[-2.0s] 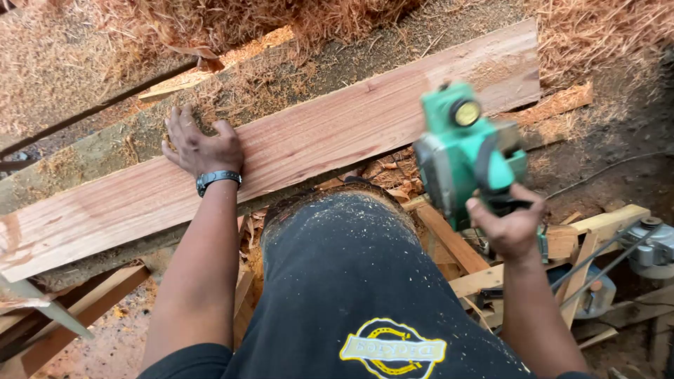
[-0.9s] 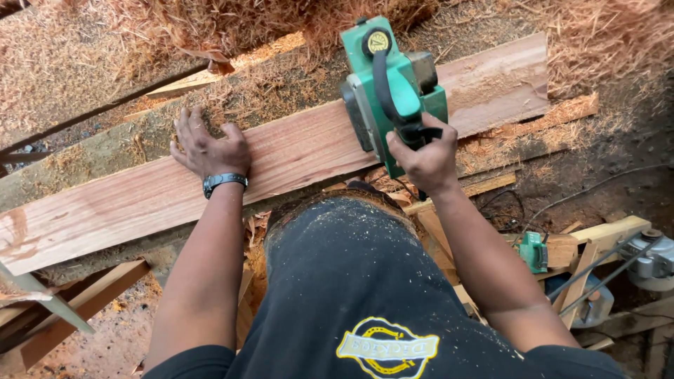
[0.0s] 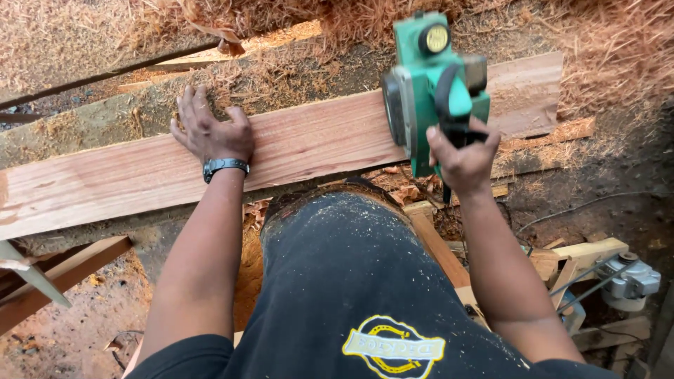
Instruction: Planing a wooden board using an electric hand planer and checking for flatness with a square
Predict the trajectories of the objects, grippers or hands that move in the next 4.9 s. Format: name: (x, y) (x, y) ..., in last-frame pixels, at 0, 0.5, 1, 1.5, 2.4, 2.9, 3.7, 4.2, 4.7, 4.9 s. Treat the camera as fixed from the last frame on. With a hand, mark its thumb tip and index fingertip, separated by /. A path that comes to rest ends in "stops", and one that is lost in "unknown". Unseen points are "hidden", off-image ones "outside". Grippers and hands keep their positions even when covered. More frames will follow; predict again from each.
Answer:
green electric hand planer: (436, 97) (513, 157) (418, 175) (397, 112) (446, 197) (435, 138) (494, 174) (490, 115) (489, 96) (486, 109)
left hand: (231, 114)/(206, 88) (230, 110)/(205, 87) (232, 113)/(208, 88) (232, 113)/(208, 88) (230, 112)/(206, 88) (234, 109)/(207, 87) (308, 97)/(282, 69) (308, 97)/(286, 72) stops
right hand: (425, 126)/(432, 145) (510, 203)/(509, 213) (413, 220)/(422, 215) (371, 155)/(384, 151) (441, 238)/(452, 236) (427, 174)/(430, 185) (486, 211)/(493, 213) (482, 162)/(485, 164) (486, 138)/(488, 136) (479, 154)/(485, 150)

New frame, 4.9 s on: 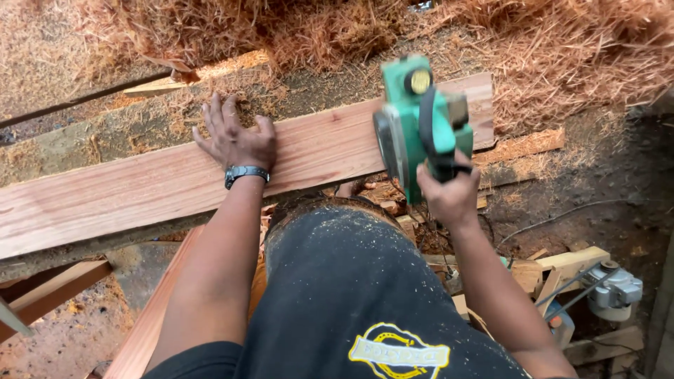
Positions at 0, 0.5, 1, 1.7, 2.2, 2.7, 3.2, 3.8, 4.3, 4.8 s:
green electric hand planer: (421, 128) (422, 143) (423, 166) (414, 113) (422, 193) (411, 129) (492, 134) (409, 182) (394, 111) (425, 191)
right hand: (419, 171)/(425, 167) (418, 185)/(421, 180) (418, 206)/(422, 203) (410, 153)/(415, 152) (418, 232)/(424, 223) (406, 169)/(409, 171) (484, 182)/(492, 189) (400, 221)/(410, 216) (379, 149)/(388, 146) (418, 230)/(425, 224)

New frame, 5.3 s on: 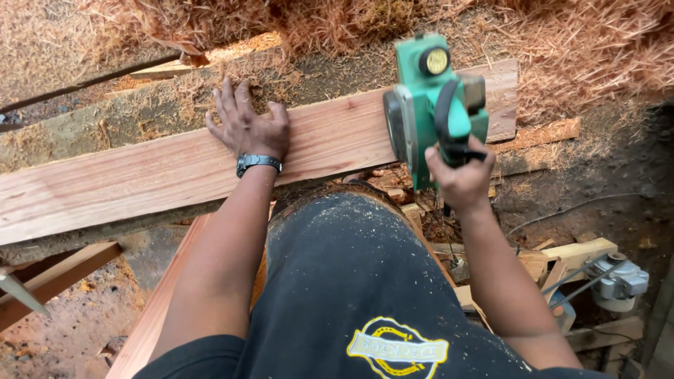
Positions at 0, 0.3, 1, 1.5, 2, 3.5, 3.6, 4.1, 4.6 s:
green electric hand planer: (435, 111) (433, 118) (408, 134) (456, 143) (480, 130) (481, 170) (479, 160) (480, 89) (520, 154)
right hand: (427, 147)/(432, 157) (424, 162)/(431, 170) (390, 179)/(400, 172) (445, 183)/(458, 176) (471, 171)/(476, 180) (472, 200)/(477, 207) (470, 201)/(476, 202) (471, 124)/(476, 139) (504, 193)/(520, 200)

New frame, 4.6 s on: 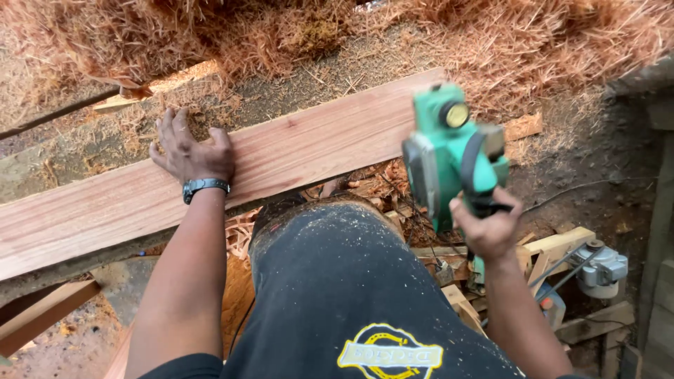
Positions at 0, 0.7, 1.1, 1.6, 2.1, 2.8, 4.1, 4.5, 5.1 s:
green electric hand planer: (453, 156) (411, 137) (407, 79) (441, 190) (400, 148) (474, 132) (405, 142) (392, 160) (396, 111)
right hand: (443, 195)/(459, 200) (409, 179)/(413, 183) (408, 120)/(412, 128) (438, 232)/(448, 225) (390, 194)/(399, 190) (470, 191)/(517, 182) (404, 175)/(415, 183) (382, 206)/(389, 200) (387, 148)/(402, 152)

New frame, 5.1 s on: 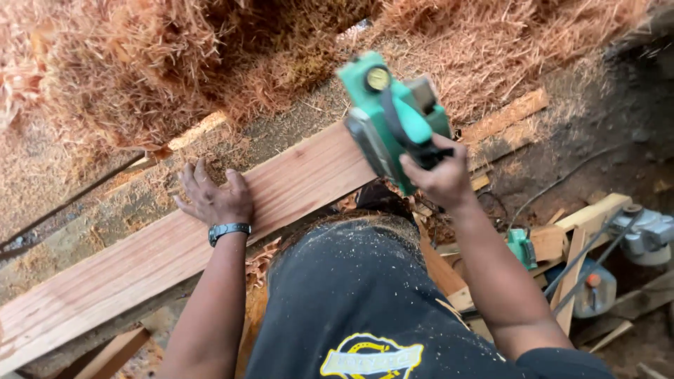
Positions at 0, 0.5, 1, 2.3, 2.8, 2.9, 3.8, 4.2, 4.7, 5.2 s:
green electric hand planer: (393, 119) (453, 132) (459, 143) (444, 109) (512, 128) (496, 152) (424, 85) (478, 165) (452, 119) (559, 64)
left hand: (232, 174)/(204, 160) (293, 149)/(279, 154) (293, 148)/(279, 154) (293, 148)/(280, 154) (293, 148)/(279, 155) (294, 148)/(278, 154) (296, 149)/(280, 156) (294, 148)/(279, 154) (294, 148)/(280, 154) (294, 147)/(284, 155)
right hand: (392, 154)/(407, 156) (459, 167)/(467, 173) (470, 183)/(477, 186) (452, 145)/(457, 151) (515, 176)/(524, 172) (506, 196)/(512, 189) (423, 131)/(429, 124) (487, 206)/(494, 197) (459, 160)/(463, 161) (565, 121)/(610, 105)

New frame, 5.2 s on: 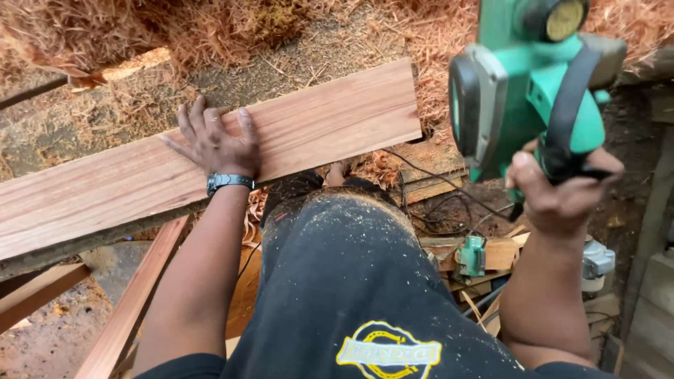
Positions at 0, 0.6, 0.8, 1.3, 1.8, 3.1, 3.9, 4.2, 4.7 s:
green electric hand planer: (532, 89) (399, 142) (388, 115) (409, 127) (410, 99) (376, 77) (393, 41) (491, 19) (479, 100)
left hand: (241, 111)/(232, 118) (245, 112)/(228, 114) (245, 113)/(228, 115) (246, 113)/(229, 116) (244, 113)/(230, 115) (278, 144)/(256, 105) (282, 141)/(251, 97) (268, 119)/(207, 131) (422, 198)/(399, 189)
right hand: (521, 153)/(568, 148) (397, 191)/(404, 188) (379, 158)/(389, 158) (407, 171)/(414, 171) (410, 135)/(413, 146) (379, 117)/(383, 136) (399, 82)/(406, 97) (505, 75)/(513, 63) (522, 127)/(536, 112)

